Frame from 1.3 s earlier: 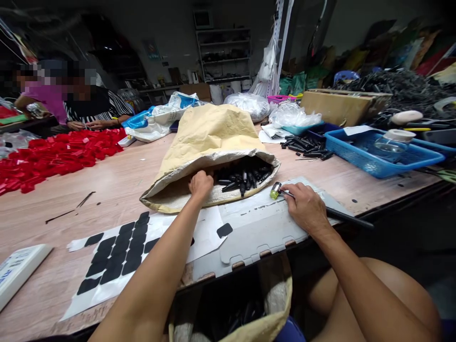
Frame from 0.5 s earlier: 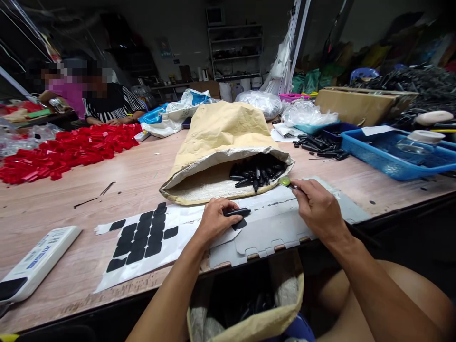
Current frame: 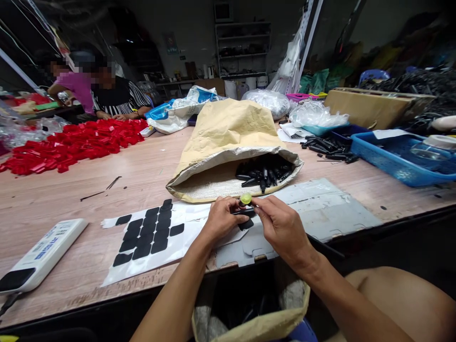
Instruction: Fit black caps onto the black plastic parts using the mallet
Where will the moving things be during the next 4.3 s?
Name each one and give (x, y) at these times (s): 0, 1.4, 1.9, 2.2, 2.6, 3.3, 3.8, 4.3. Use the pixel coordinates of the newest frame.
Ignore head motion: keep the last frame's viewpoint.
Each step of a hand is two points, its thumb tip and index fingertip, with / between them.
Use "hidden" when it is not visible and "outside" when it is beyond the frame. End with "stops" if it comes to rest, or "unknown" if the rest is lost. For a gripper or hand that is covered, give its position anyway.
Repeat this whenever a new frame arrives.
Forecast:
small mallet with yellow-tipped head and black handle: (285, 224) (297, 226) (298, 235) (312, 226) (309, 230) (349, 217) stops
black plastic pen-shaped part: (243, 211) (245, 213) (246, 214) (246, 214) (247, 213) (248, 212) (251, 214) (254, 215)
right hand: (261, 208)/(249, 200) (267, 204)/(253, 194) (271, 207)/(257, 200) (281, 198)/(269, 189) (275, 207)/(263, 200) (283, 207)/(277, 198) (257, 217)/(254, 214) (257, 222)/(256, 212)

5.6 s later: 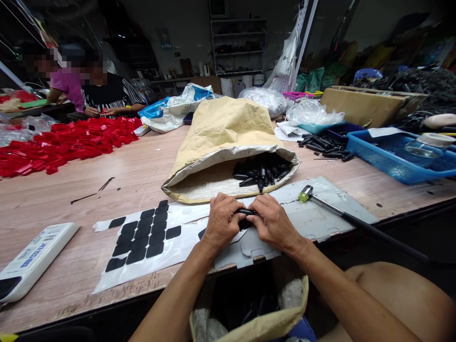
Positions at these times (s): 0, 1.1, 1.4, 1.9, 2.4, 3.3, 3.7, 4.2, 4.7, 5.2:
small mallet with yellow-tipped head and black handle: (344, 215) (344, 215) (344, 215) (344, 215) (344, 215) (344, 213) (292, 228) (284, 229) (303, 222) (329, 213)
black plastic pen-shaped part: (246, 212) (262, 232) hidden hidden hidden hidden hidden hidden hidden hidden
left hand: (241, 214)/(247, 212) (263, 238)/(263, 244) (241, 303)/(242, 300) (243, 179)/(243, 183) (237, 170)/(232, 171) (239, 218)/(239, 212) (238, 220)/(241, 215) (237, 220)/(241, 216) (235, 221)/(237, 214) (234, 221)/(236, 214)
right hand: (250, 214)/(249, 216) (271, 210)/(266, 205) (269, 212)/(265, 210) (269, 213)/(266, 213) (272, 208)/(270, 214) (326, 207)/(330, 207) (280, 222)/(270, 202) (273, 224)/(254, 205) (293, 212)/(279, 196) (311, 205)/(303, 195)

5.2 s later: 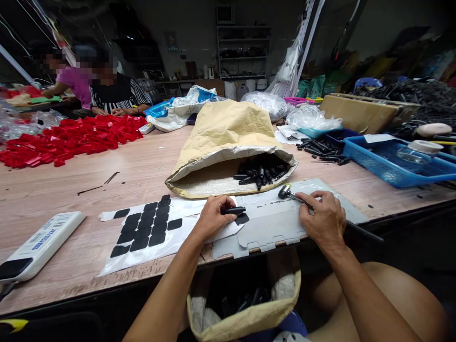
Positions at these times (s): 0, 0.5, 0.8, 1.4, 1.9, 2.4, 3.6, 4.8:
small mallet with yellow-tipped head and black handle: (322, 211) (323, 212) (324, 211) (323, 210) (323, 211) (324, 213) (266, 224) (264, 224)
black plastic pen-shaped part: (234, 211) (233, 210) (257, 266) hidden hidden hidden hidden hidden
black plastic pen-shaped part: hidden hidden hidden hidden (233, 184) (237, 212) (231, 211) (233, 211)
left hand: (233, 216)/(234, 209) (232, 215)/(234, 209) (252, 266)/(257, 263) (238, 181)/(238, 181) (231, 186)/(231, 185) (233, 217)/(235, 211) (232, 216)/(233, 215) (233, 215)/(231, 215)
right hand: (306, 204)/(299, 194) (304, 203)/(299, 194) (305, 203)/(299, 194) (305, 203)/(299, 194) (305, 203)/(299, 194) (300, 198)/(298, 194) (251, 213)/(241, 203) (252, 212)/(241, 201)

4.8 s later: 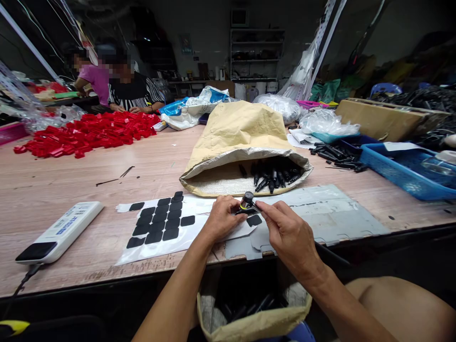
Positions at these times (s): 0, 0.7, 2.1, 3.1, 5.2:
small mallet with yellow-tipped head and black handle: (285, 226) (289, 223) (340, 219) (337, 221) (329, 215)
black plastic pen-shaped part: (246, 211) (246, 210) (231, 192) (243, 209) (269, 300)
left hand: (246, 215)/(244, 215) (245, 215)/(247, 213) (239, 196)/(232, 191) (244, 213)/(247, 207) (261, 310)/(263, 299)
right hand: (268, 214)/(256, 202) (271, 213)/(259, 201) (318, 208)/(312, 203) (313, 206)/(305, 197) (303, 207)/(297, 202)

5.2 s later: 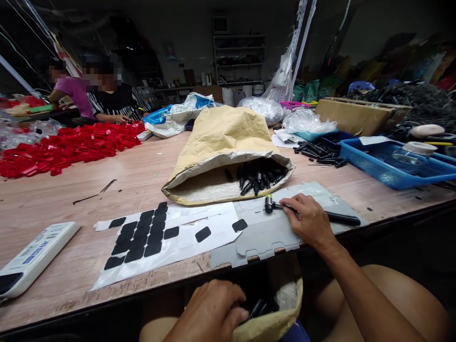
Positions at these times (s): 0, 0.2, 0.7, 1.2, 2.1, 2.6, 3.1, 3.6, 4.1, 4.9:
small mallet with yellow-tipped head and black handle: (311, 213) (311, 212) (311, 212) (312, 213) (273, 224) (277, 228) (310, 216) stops
black plastic pen-shaped part: hidden hidden (229, 178) (231, 217) (230, 218) (230, 219) (231, 215) (250, 236) (256, 309) hidden
left hand: (247, 321)/(250, 308) (246, 201)/(248, 206) (224, 182)/(232, 178) (235, 222)/(239, 214) (234, 223)/(235, 218) (232, 222)/(234, 219) (228, 208)/(227, 223) (248, 233)/(243, 246) (253, 316)/(249, 310) (233, 178)/(230, 177)
right hand: (287, 208)/(281, 203) (287, 207)/(281, 203) (287, 207)/(282, 203) (287, 207)/(283, 203) (255, 218)/(241, 207) (261, 218)/(248, 210) (286, 210)/(279, 206) stops

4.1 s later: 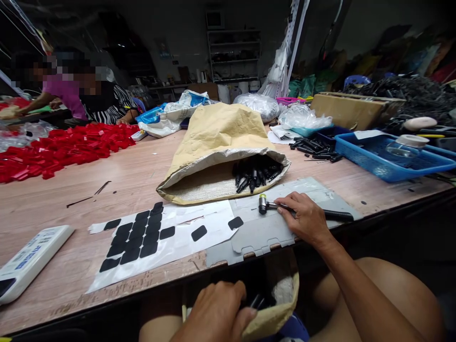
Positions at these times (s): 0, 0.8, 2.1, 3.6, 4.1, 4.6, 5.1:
small mallet with yellow-tipped head and black handle: (304, 211) (304, 210) (295, 214) (321, 213) stops
black plastic pen-shaped part: hidden (225, 170) (232, 212) (232, 214) (243, 226) (252, 305) hidden
left hand: (249, 311)/(246, 306) (229, 176)/(225, 175) (230, 221)/(230, 211) (223, 223)/(231, 210) (238, 230)/(242, 230) (248, 296)/(252, 289) (234, 183)/(233, 183)
right hand: (281, 207)/(275, 202) (281, 207)/(277, 202) (272, 205)/(264, 194) (298, 203)/(291, 197) stops

